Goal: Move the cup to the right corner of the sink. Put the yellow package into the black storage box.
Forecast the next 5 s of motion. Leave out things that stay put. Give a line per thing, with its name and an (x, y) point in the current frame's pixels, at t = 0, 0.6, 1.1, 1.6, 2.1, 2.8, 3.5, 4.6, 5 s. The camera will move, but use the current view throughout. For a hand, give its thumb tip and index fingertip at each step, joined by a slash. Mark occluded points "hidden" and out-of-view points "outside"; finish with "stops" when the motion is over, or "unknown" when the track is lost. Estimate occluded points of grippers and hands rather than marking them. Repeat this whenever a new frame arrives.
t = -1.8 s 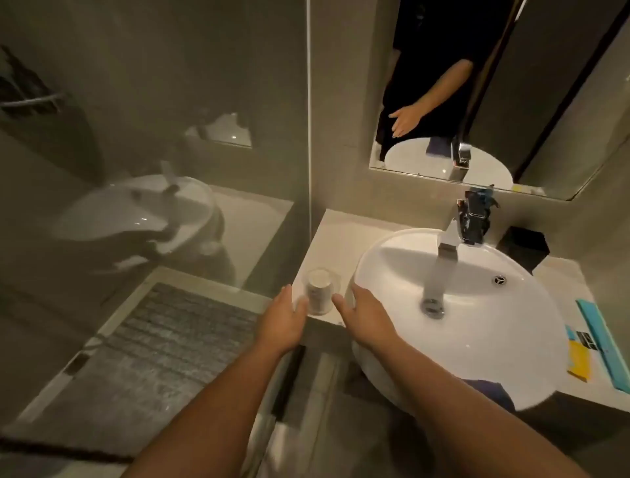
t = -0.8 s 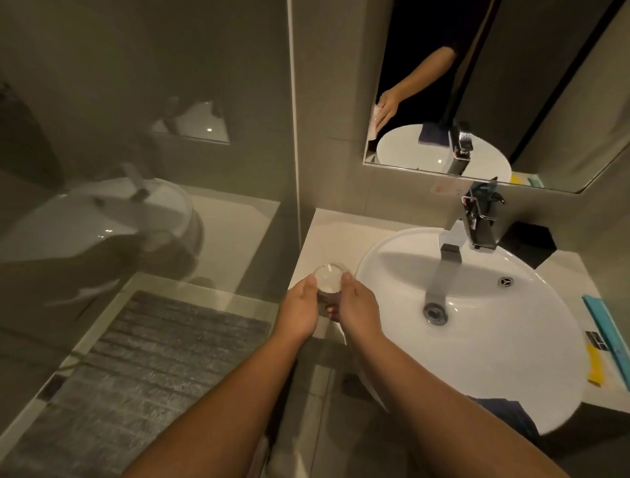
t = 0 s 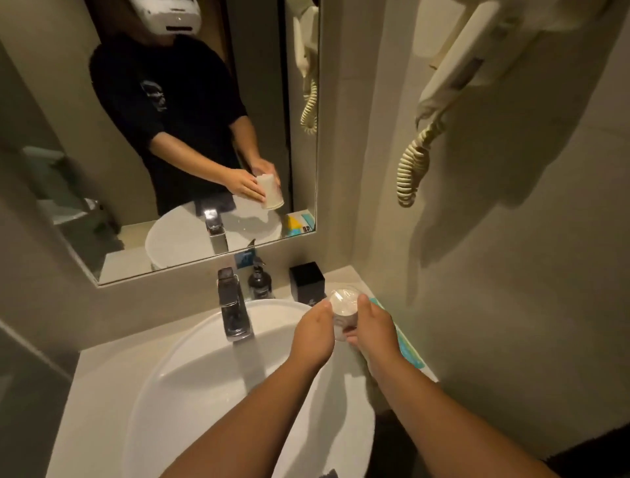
plastic-wrapped white cup: (344, 307) (350, 261) (345, 267) (347, 264) stops
small yellow packet: (381, 361) (381, 361) (381, 361) (381, 361) (377, 360) (385, 325) (337, 277) (306, 271) (306, 277)
small blue sachet: (361, 339) (361, 339) (361, 339) (361, 339) (363, 342) (369, 314) (329, 282) hidden hidden
left hand: (330, 301)/(349, 309) (338, 255)/(349, 261) (332, 263)/(341, 268) (340, 264)/(345, 271) (350, 326)/(345, 325) (360, 304)/(361, 303) (325, 266)/(327, 267) (293, 261)/(296, 264) (295, 271)/(293, 275)
right hand: (364, 295)/(347, 311) (362, 251)/(352, 267) (357, 257)/(348, 272) (362, 256)/(354, 272) (373, 360)/(388, 360) (389, 321)/(394, 337) (341, 276)/(340, 284) (305, 267)/(313, 271) (309, 274)/(312, 276)

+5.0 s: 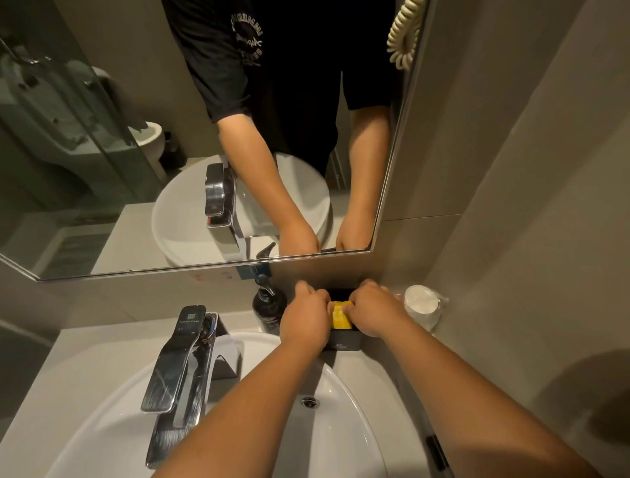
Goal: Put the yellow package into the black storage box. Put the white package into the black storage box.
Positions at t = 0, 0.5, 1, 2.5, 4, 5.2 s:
white packet with black label: (436, 452) hidden hidden (425, 418) (344, 268) (332, 291)
long blue toothbrush packet: outside outside outside outside hidden (449, 405)
left hand: (327, 300)/(323, 303) (326, 304)/(327, 292) (330, 296)/(328, 286) (334, 387)/(326, 348) (331, 272)/(334, 268) (323, 366)/(318, 341)
right hand: (348, 306)/(352, 307) (350, 310)/(356, 301) (348, 293)/(350, 283) outside/(439, 459) (344, 263)/(340, 274) (444, 415)/(446, 421)

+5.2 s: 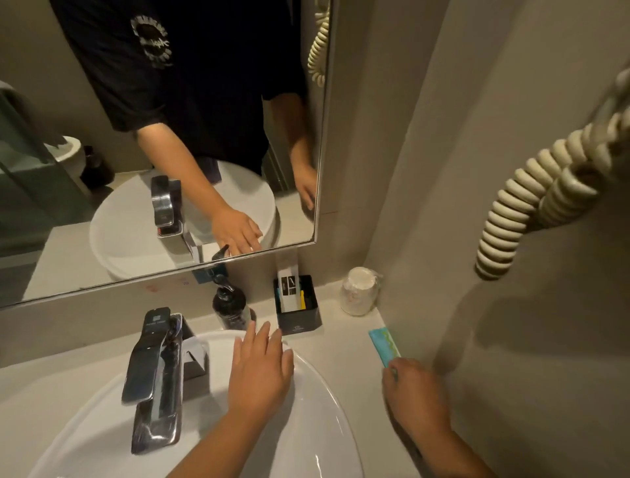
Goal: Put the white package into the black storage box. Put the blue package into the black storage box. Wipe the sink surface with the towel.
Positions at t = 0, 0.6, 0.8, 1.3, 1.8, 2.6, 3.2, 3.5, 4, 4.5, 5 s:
long blue toothbrush packet: (388, 353) (386, 385) (392, 408) (312, 293) (291, 253) (293, 276) (287, 281) stops
left hand: (286, 347)/(279, 328) (288, 351)/(277, 334) (289, 351)/(277, 333) (292, 303)/(298, 297) (280, 262)/(285, 264) (281, 291)/(282, 295) (282, 306)/(274, 297) (280, 403)/(264, 381) outside outside outside
right hand: (388, 366)/(391, 372) (399, 405)/(406, 394) (391, 403)/(396, 416) (317, 296)/(313, 306) (294, 261)/(294, 266) (296, 288)/(301, 296) (306, 296)/(313, 280) (306, 381)/(311, 340) outside outside outside

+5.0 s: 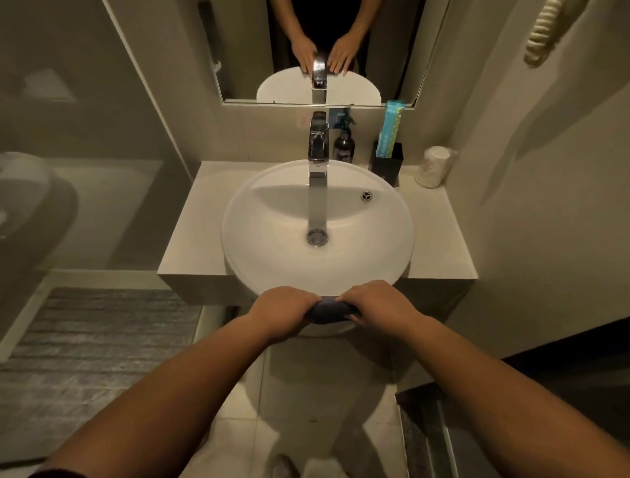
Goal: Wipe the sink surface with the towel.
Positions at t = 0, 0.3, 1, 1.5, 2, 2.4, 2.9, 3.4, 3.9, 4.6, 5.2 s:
dark blue towel: (331, 310) (320, 307) (210, 207) (226, 170) (213, 211) (214, 271) (187, 198) (261, 171) (218, 221) (206, 284) (261, 195)
left hand: (319, 313)/(319, 307) (299, 317)/(308, 307) (206, 205)/(199, 204) (213, 174)/(226, 165) (199, 221)/(212, 205) (199, 287)/(210, 271) (179, 198)/(182, 193) (250, 180)/(266, 167) (214, 234)/(231, 218) (199, 283)/(213, 266) (252, 201)/(261, 170)
right hand: (340, 312)/(334, 303) (332, 303)/(327, 290) (234, 184)/(236, 185) (266, 177)/(270, 176) (265, 175)/(268, 172) (262, 191)/(268, 177) (261, 198)/(269, 176) (263, 194)/(267, 171) (268, 204)/(268, 173) (253, 205)/(258, 195) (266, 157)/(265, 187)

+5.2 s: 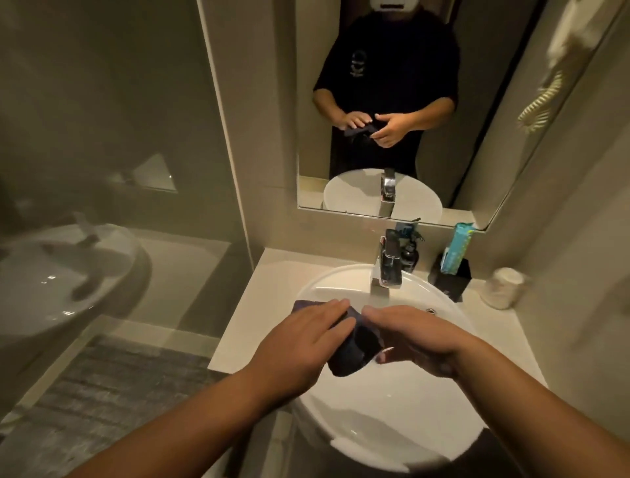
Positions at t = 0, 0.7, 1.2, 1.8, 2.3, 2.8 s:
dark blue towel: (346, 340) (381, 352) outside (381, 453) (380, 458) (378, 461)
left hand: (334, 342)/(350, 314) (372, 335)/(391, 322) outside (356, 410)/(348, 396) outside/(370, 438) (371, 477)/(369, 449)
right hand: (359, 307)/(349, 330) (409, 346)/(398, 338) outside (408, 425)/(407, 414) outside/(383, 445) outside/(385, 450)

